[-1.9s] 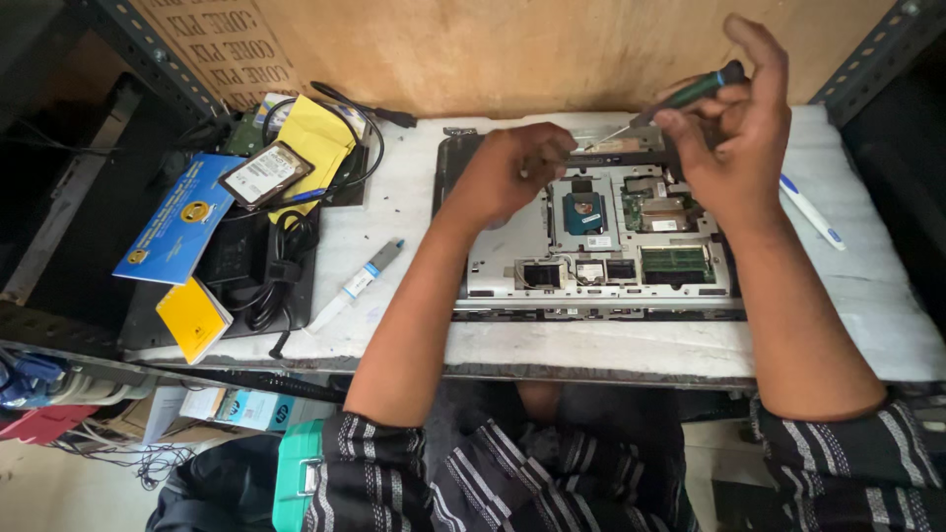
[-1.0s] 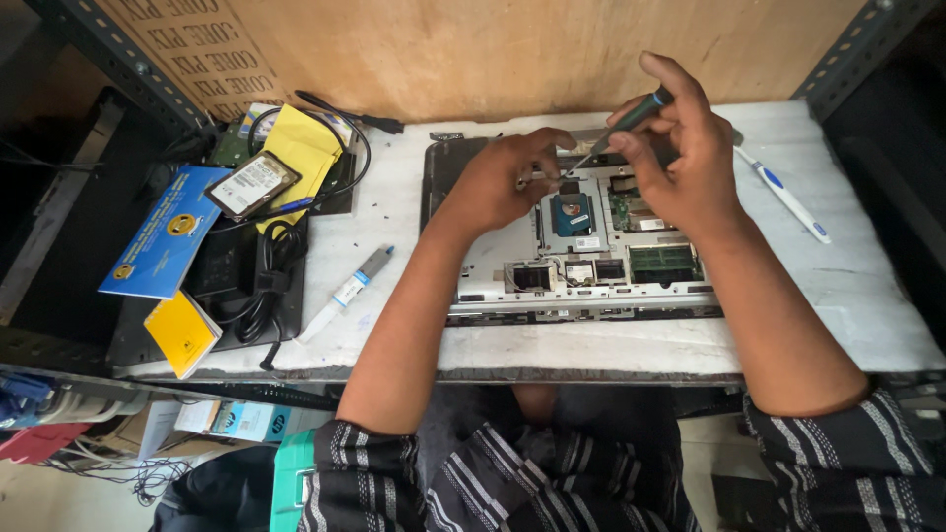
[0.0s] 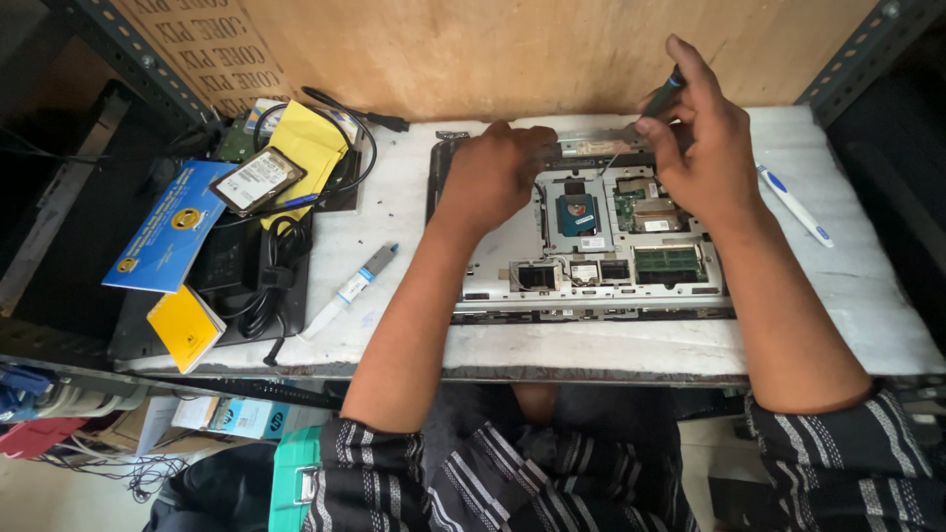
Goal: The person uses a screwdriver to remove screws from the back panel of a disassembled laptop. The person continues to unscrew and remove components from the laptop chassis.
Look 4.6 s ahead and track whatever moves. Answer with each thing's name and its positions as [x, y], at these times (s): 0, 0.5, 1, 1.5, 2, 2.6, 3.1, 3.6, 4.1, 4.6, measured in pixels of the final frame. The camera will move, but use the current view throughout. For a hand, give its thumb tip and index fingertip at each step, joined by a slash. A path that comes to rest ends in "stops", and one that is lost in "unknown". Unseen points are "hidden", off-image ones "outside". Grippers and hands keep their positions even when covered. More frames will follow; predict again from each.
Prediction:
green-handled screwdriver: [649, 112] [640, 117] [635, 119] [622, 117] [628, 104] stops
left hand: [535, 165]/[553, 137] [536, 167]/[551, 140] [537, 165]/[551, 148] [536, 166]/[549, 154] [518, 159]/[531, 137] [515, 163]/[527, 142] [518, 159]/[526, 146] [516, 163]/[525, 153] [518, 161]/[527, 148] [388, 196]/[377, 178]
right hand: [646, 121]/[677, 43] [638, 125]/[664, 43] [643, 104]/[654, 52] [613, 119]/[622, 48] [617, 100]/[633, 38] [618, 112]/[626, 41] [611, 99]/[629, 40] [625, 96]/[625, 35] [624, 98]/[626, 38] [630, 99]/[636, 34]

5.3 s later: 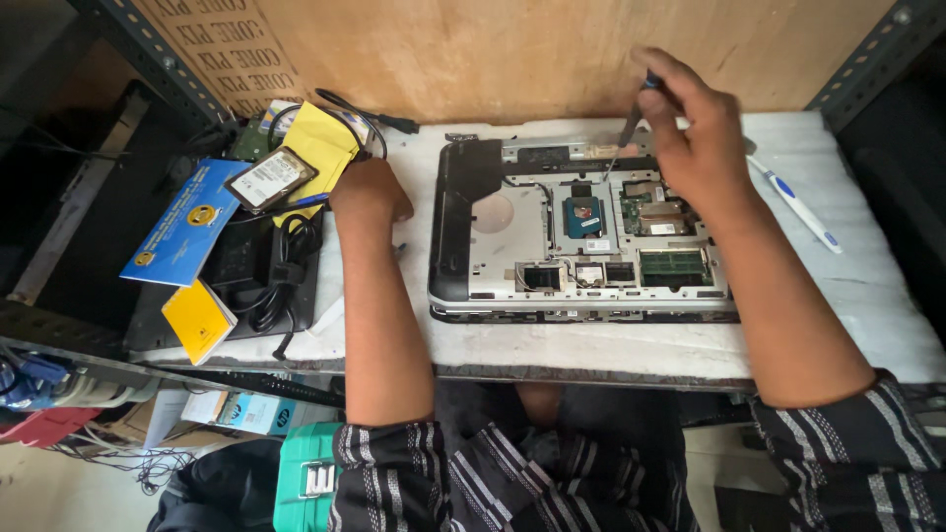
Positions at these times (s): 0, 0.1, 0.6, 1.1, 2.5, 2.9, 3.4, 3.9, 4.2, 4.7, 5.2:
green-handled screwdriver: [634, 117] [632, 117] [629, 115] [629, 113] [628, 122] [637, 114] [626, 125] [614, 134] [618, 133] [627, 126] [619, 123]
left hand: [389, 213]/[385, 197] [390, 214]/[385, 198] [438, 167]/[436, 156] [543, 186]/[534, 180] [546, 214]/[534, 196] [552, 187]/[561, 178] [565, 193]/[575, 146] [561, 194]/[581, 151] stops
right hand: [637, 92]/[637, 54] [635, 112]/[633, 50] [631, 108]/[632, 43] [632, 123]/[637, 54] [641, 112]/[638, 60] [656, 103]/[688, 52] [642, 112]/[664, 68] [626, 123]/[635, 73] [638, 117]/[654, 71] [644, 117]/[666, 69] [615, 131]/[653, 59]

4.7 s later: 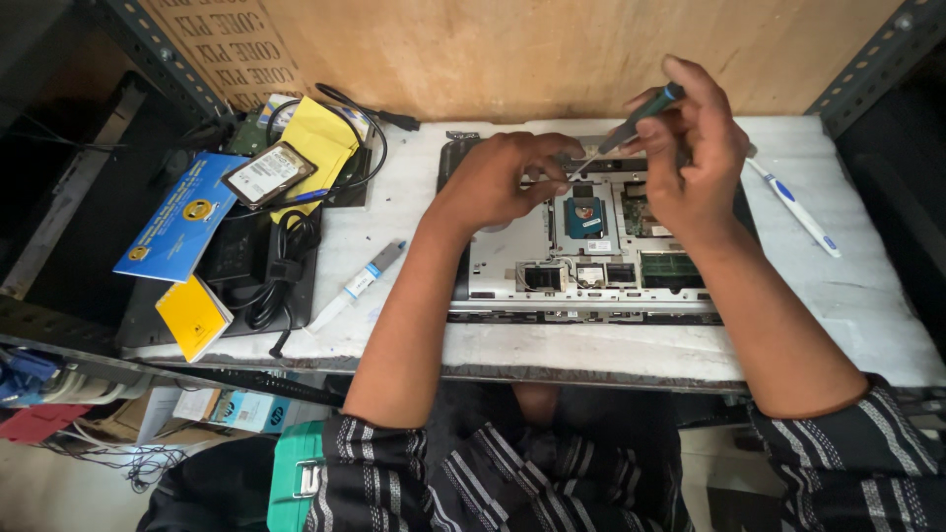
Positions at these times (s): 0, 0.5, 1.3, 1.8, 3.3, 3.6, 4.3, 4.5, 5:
green-handled screwdriver: [631, 126] [623, 123] [582, 172] [578, 176] [578, 181] [565, 202] [574, 191] [605, 167] [619, 154]
left hand: [563, 191]/[580, 153] [568, 194]/[584, 155] [536, 151]/[542, 133] [538, 153]/[542, 135] [537, 161]/[539, 153] [536, 157]/[536, 155] [533, 171]/[541, 164] [548, 222]/[566, 217] [564, 245]/[570, 239]
right hand: [648, 117]/[671, 69] [618, 130]/[659, 59] [579, 189]/[577, 117] [573, 194]/[573, 125] [561, 200]/[565, 134] [550, 221]/[549, 162] [556, 210]/[561, 153] [593, 166]/[615, 103] [613, 150]/[645, 91]

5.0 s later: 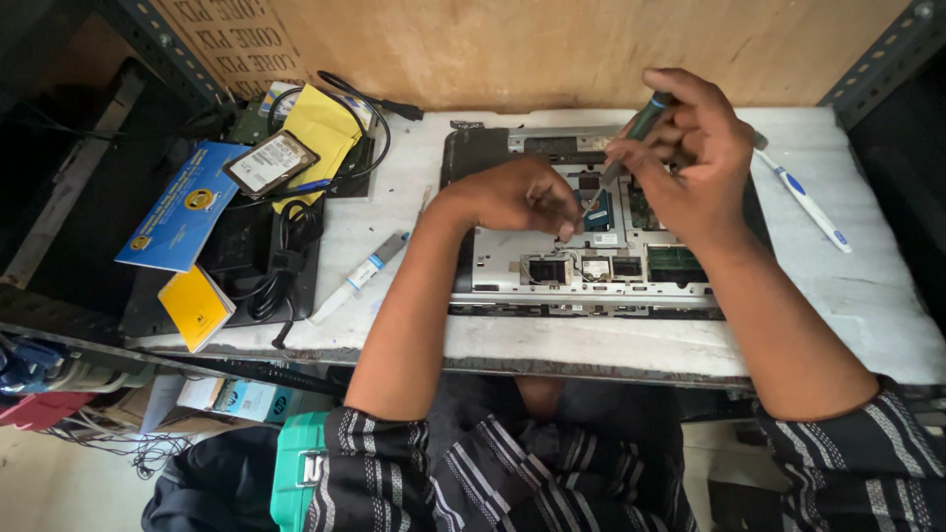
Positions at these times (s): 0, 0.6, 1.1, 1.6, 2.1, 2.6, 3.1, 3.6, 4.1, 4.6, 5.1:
green-handled screwdriver: [627, 145] [631, 141] [637, 133] [626, 134] [609, 147] [615, 143] [619, 138] [614, 143] [601, 147] [597, 150] [582, 167]
left hand: [569, 238]/[575, 232] [558, 216]/[552, 210] [559, 212]/[552, 192] [539, 196]/[558, 187] [545, 215]/[553, 209] [552, 217]/[558, 210] [561, 219]/[567, 204] [563, 223]/[563, 208] [560, 221]/[566, 211] [548, 200]/[560, 190] [543, 195]/[552, 178]
right hand: [620, 141]/[654, 80] [617, 139]/[657, 82] [621, 132]/[661, 78] [618, 129]/[641, 73] [600, 138]/[627, 89] [609, 132]/[643, 83] [608, 131]/[648, 73] [609, 137]/[639, 81] [597, 154]/[612, 81] [587, 167]/[603, 90] [572, 186]/[577, 116]

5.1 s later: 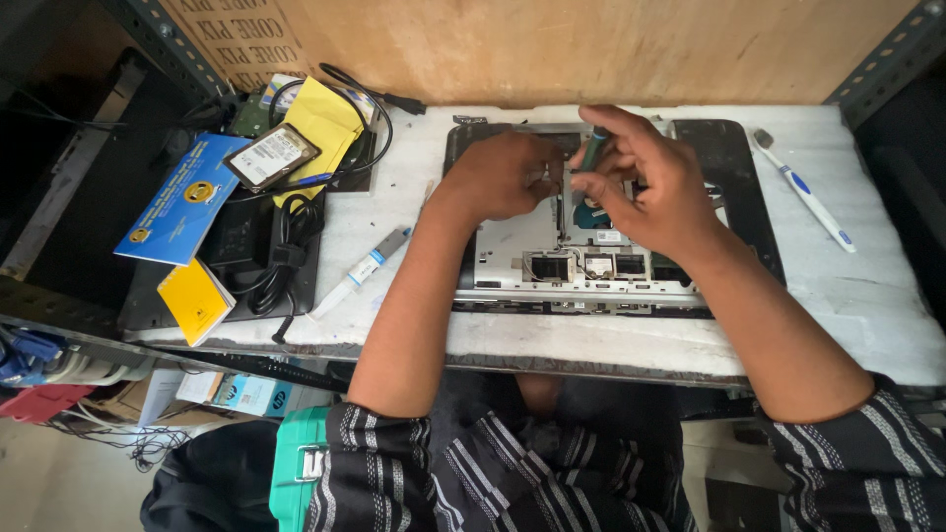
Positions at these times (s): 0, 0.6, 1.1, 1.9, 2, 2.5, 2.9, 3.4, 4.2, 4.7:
green-handled screwdriver: [587, 163] [587, 164] [585, 170] [579, 180] [578, 180] [579, 178] [582, 175] [586, 170] [584, 168] [576, 171]
right hand: [577, 182]/[583, 111] [577, 183]/[583, 112] [575, 187]/[579, 120] [568, 195]/[569, 133] [566, 197]/[566, 136] [568, 198]/[569, 135] [570, 194]/[574, 130] [574, 186]/[578, 122] [573, 187]/[575, 119] [577, 176]/[561, 128]

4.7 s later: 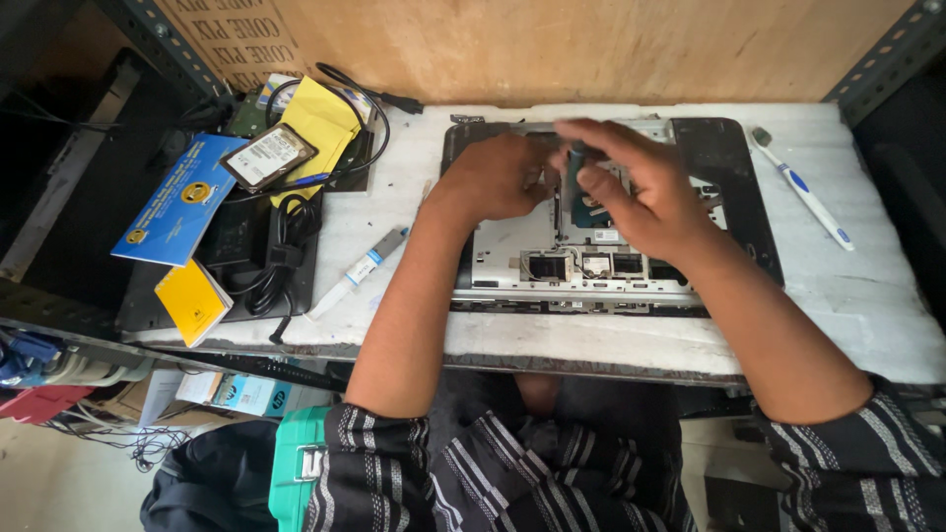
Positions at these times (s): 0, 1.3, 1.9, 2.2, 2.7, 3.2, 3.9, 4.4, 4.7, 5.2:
left hand: [538, 195]/[548, 176] [539, 192]/[542, 171] [534, 193]/[551, 158] [543, 185]/[551, 158] [383, 167]/[381, 156] [375, 161]/[376, 157] [413, 148]/[413, 132] [547, 182]/[559, 167] [541, 184]/[550, 161] [539, 189]/[543, 159]
right hand: [575, 177]/[559, 129] [574, 173]/[560, 118] [569, 194]/[551, 138] [569, 191]/[553, 134] [573, 177]/[554, 138] [565, 195]/[555, 143] [573, 193]/[557, 142] [566, 201]/[557, 153] stops

